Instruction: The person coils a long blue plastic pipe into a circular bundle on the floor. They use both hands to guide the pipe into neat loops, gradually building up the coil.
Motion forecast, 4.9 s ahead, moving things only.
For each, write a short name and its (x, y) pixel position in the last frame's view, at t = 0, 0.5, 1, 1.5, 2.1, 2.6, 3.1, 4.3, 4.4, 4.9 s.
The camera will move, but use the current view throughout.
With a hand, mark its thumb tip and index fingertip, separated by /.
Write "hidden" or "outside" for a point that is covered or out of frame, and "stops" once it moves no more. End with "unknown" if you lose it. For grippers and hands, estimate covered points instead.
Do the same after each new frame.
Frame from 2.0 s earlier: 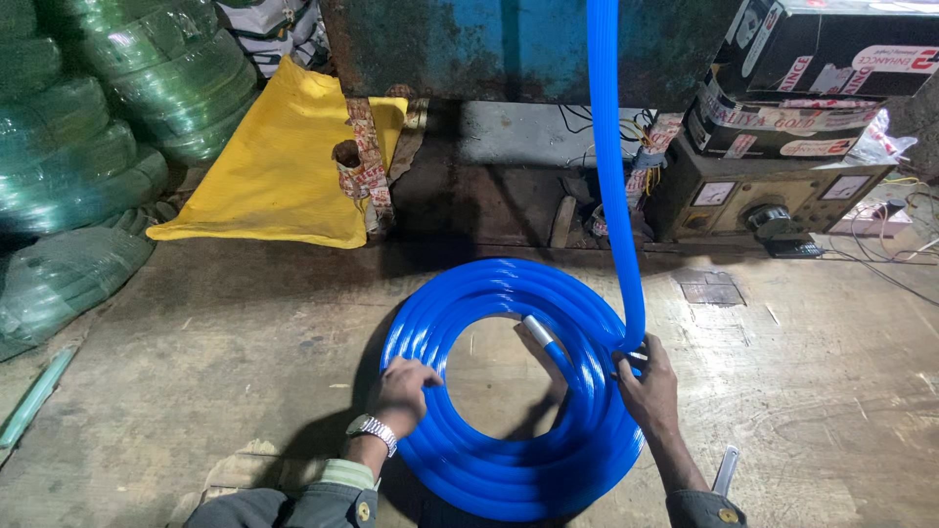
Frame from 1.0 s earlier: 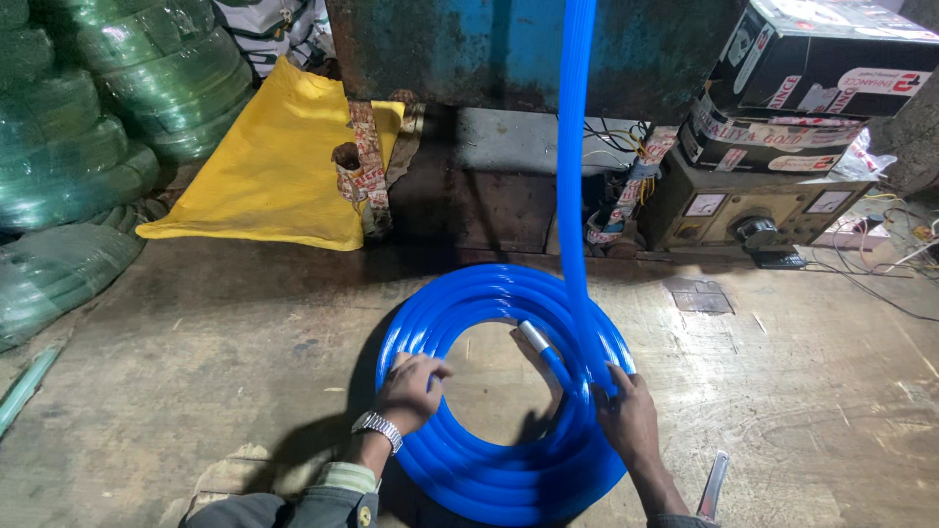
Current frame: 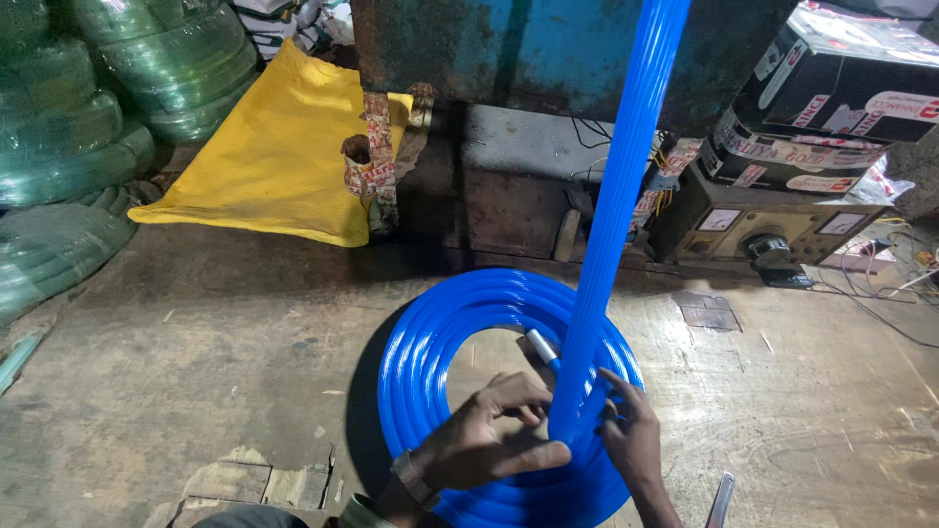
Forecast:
left hand: (565, 455)/(559, 419) (536, 427)/(557, 421) (544, 437)/(556, 429) (540, 459)/(563, 457) (488, 355)/(494, 359) (479, 352)/(476, 374) (466, 353)/(463, 371) (445, 357)/(421, 339) (439, 353)/(424, 346) (443, 337)/(433, 337)
right hand: (609, 408)/(598, 368) (610, 383)/(619, 370) (611, 388)/(622, 377) (611, 390)/(627, 377) (604, 395)/(622, 390) (597, 403)/(618, 392) (600, 401)/(617, 386) (545, 477)/(527, 463) (547, 481)/(531, 462) (553, 487)/(536, 481)

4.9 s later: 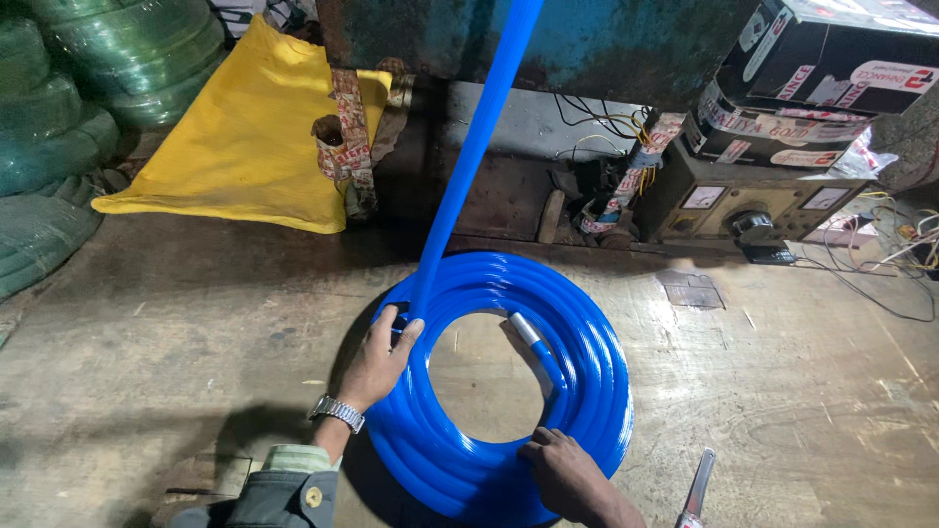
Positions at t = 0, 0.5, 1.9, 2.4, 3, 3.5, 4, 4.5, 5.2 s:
left hand: (420, 323)/(411, 323) (422, 321)/(420, 332) (420, 342)/(410, 325) (421, 348)/(408, 329) (415, 351)/(410, 324) stops
right hand: (536, 468)/(519, 462) (593, 445)/(568, 452) (569, 451)/(548, 451) (455, 453)/(456, 436) (446, 452)/(446, 438) (416, 416)/(419, 395) (464, 343)/(454, 330) (505, 72)/(575, 22) (611, 195)/(628, 190)

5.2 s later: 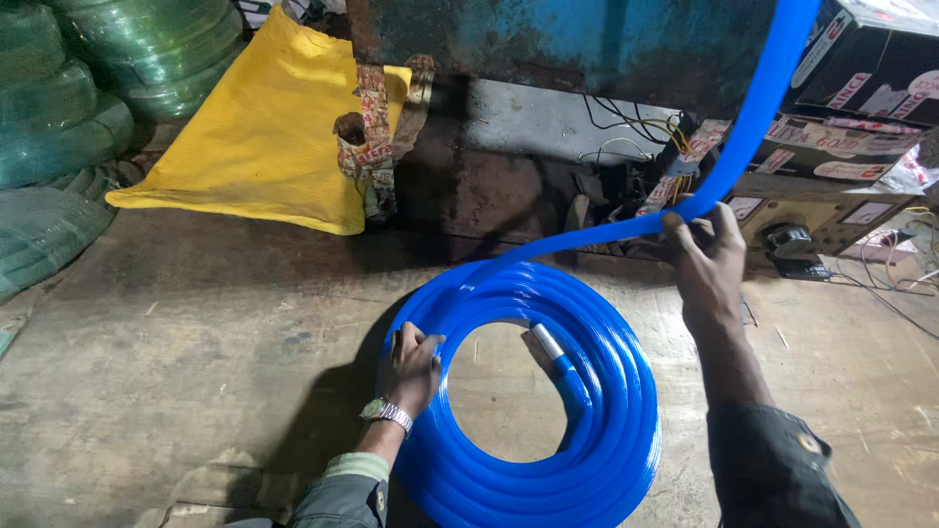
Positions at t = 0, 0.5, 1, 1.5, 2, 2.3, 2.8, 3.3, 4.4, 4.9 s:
left hand: (434, 361)/(440, 345) (437, 360)/(444, 347) (433, 361)/(442, 346) (431, 356)/(439, 341) (439, 372)/(440, 352) (436, 387)/(439, 354) (433, 382)/(435, 353) (434, 425)/(457, 441) (419, 360)/(436, 355) (440, 373)/(442, 357)
right hand: (660, 207)/(677, 202) (649, 269)/(669, 257) (636, 295)/(661, 282) (621, 309)/(648, 303) (622, 324)/(648, 325) (621, 332)/(648, 331) (627, 342)/(655, 343) (630, 358)/(653, 352) (632, 386)/(644, 362) (623, 410)/(630, 397)

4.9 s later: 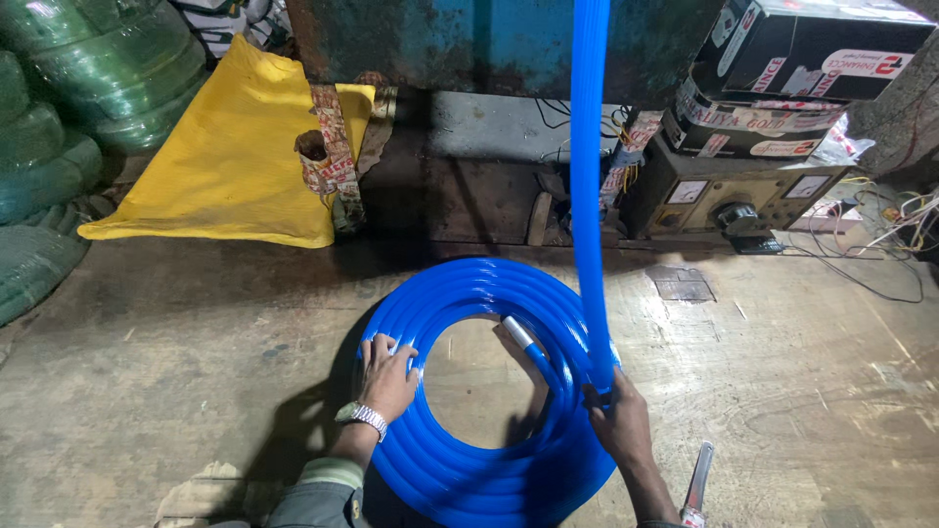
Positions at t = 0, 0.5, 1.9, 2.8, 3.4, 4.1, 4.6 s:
left hand: (415, 371)/(416, 356) (413, 381)/(415, 357) (391, 337)/(414, 327) (427, 340)/(443, 350) (411, 328)/(426, 321) (418, 338)/(431, 332) (413, 334)/(401, 335)
right hand: (585, 387)/(592, 374) (586, 399)/(597, 367) (583, 353)/(571, 357) (568, 364)/(588, 356) (563, 378)/(582, 366) (555, 375)/(576, 367) (499, 455)/(491, 435)

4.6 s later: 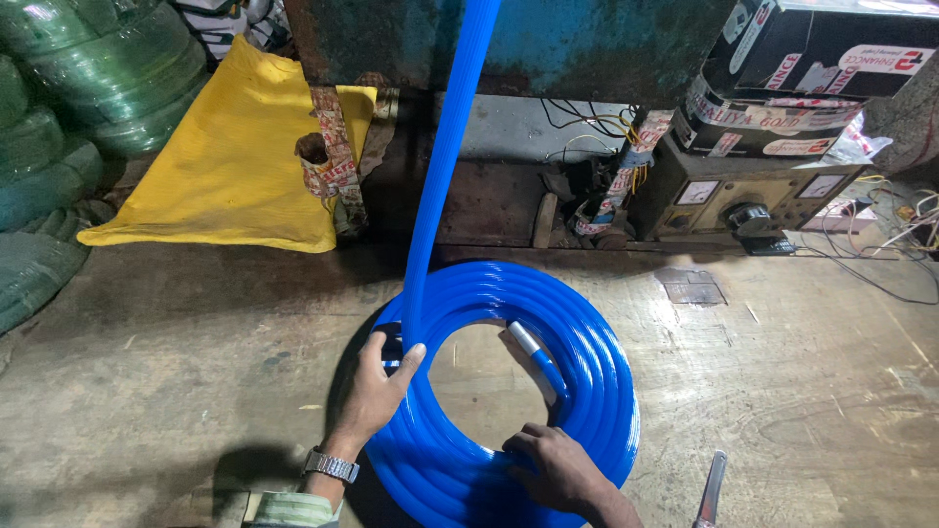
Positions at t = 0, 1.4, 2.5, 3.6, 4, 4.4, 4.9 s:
left hand: (421, 347)/(408, 347) (425, 358)/(412, 337) (430, 371)/(411, 337) (428, 375)/(422, 337) (429, 379)/(426, 338) (420, 379)/(427, 346) (426, 378)/(433, 356)
right hand: (510, 469)/(501, 449) (503, 473)/(490, 460) (491, 469)/(472, 450) (476, 144)/(510, 80) (512, 169)/(524, 147) (606, 219)/(625, 205) (619, 267)/(635, 253)

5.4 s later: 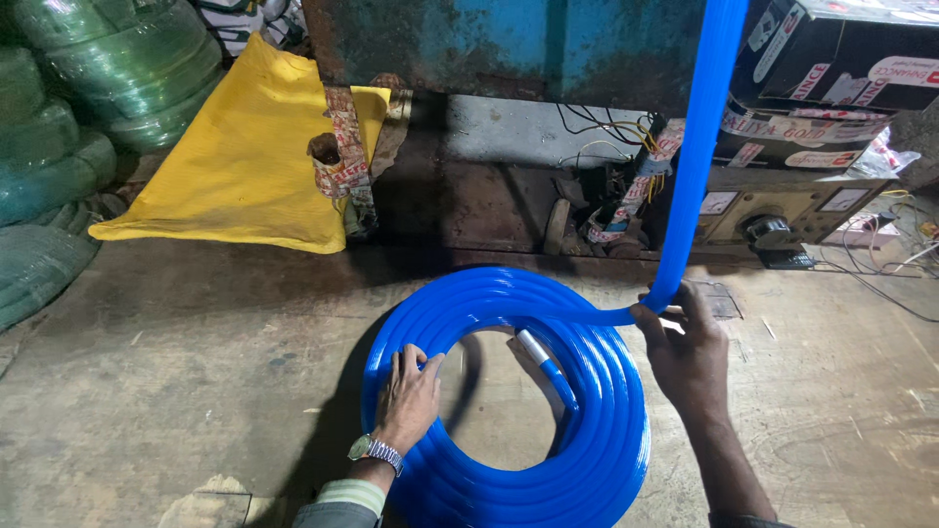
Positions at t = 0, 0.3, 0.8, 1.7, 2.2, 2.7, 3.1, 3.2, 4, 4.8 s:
left hand: (436, 382)/(442, 360) (436, 382)/(442, 361) (438, 383)/(442, 358) (435, 380)/(441, 357) (423, 365)/(430, 343) (441, 386)/(437, 360) (434, 407)/(439, 372) (444, 403)/(439, 365) (438, 428)/(452, 436) (541, 453)/(525, 354)
right hand: (635, 308)/(651, 293) (613, 325)/(635, 313) (615, 344)/(640, 330) (610, 371)/(631, 362) (606, 378)/(632, 366) (607, 385)/(632, 374) (607, 391)/(632, 378) (608, 392)/(632, 379) (616, 423)/(636, 398) (578, 444)/(567, 418)

